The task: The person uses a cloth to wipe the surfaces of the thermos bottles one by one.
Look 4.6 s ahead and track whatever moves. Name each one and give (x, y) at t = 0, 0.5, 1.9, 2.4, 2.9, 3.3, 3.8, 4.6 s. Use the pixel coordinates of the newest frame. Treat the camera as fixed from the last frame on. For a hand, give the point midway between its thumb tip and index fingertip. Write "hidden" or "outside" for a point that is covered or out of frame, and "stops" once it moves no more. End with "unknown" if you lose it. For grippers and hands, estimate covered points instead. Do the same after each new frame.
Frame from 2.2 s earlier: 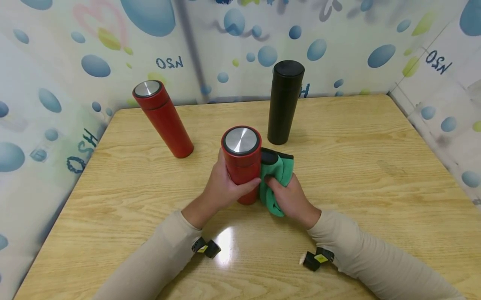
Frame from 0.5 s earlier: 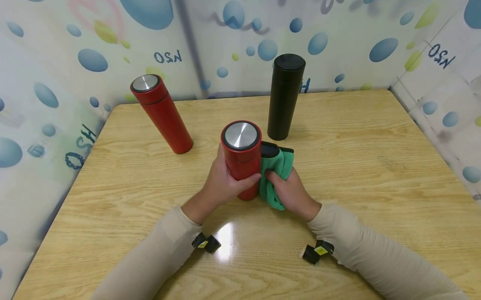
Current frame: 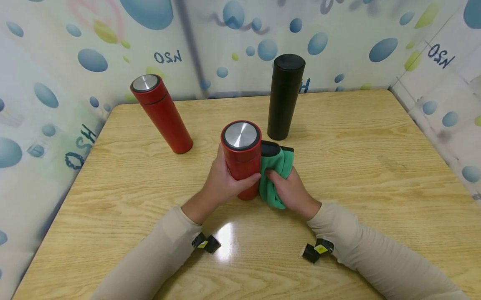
red thermos with silver top: (243, 161) (244, 161) (242, 162) (227, 156) (212, 151) (203, 145) (195, 139) (200, 142)
green cloth with black trim: (276, 170) (276, 170) (273, 173) (269, 175) (267, 178) (265, 180) (262, 182) (256, 192)
left hand: (246, 156) (246, 156) (245, 154) (234, 150) (218, 145) (203, 134) (194, 126) (199, 131)
right hand: (260, 168) (260, 168) (259, 171) (255, 175) (255, 181) (252, 182) (250, 183) (246, 184)

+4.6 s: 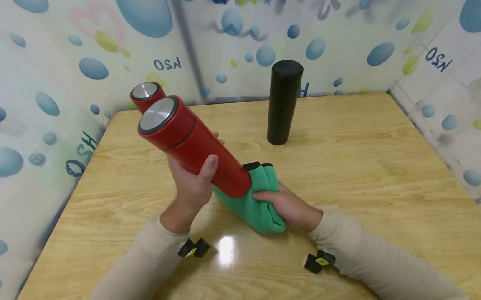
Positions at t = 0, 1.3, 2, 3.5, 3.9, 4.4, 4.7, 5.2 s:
red thermos with silver top: (198, 149) (205, 151) (242, 166) (249, 174) (248, 175) (249, 179) stops
green cloth with black trim: (256, 197) (260, 189) (280, 169) (292, 160) (289, 153) (290, 151) (295, 154) (294, 154)
left hand: (198, 138) (206, 140) (245, 158) (254, 164) (254, 164) (257, 167) (259, 170) (260, 172)
right hand: (245, 189) (254, 178) (272, 158) (281, 154) (277, 147) (280, 141) (285, 143) (286, 141)

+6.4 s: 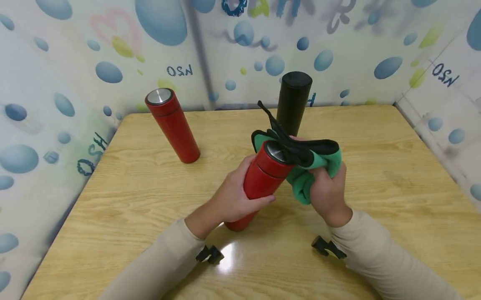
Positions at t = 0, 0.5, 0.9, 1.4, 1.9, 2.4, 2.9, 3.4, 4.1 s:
red thermos with silver top: (261, 183) (255, 180) (244, 168) (228, 159) (218, 150) (236, 133) (252, 121) stops
green cloth with black trim: (304, 161) (292, 176) (286, 177) (279, 184) (265, 203) (264, 214) stops
left hand: (265, 175) (259, 170) (247, 158) (229, 151) (219, 143) (237, 126) (251, 114) (235, 113) (154, 98)
right hand: (298, 150) (288, 172) (285, 167) (280, 172) (266, 188) (262, 198) stops

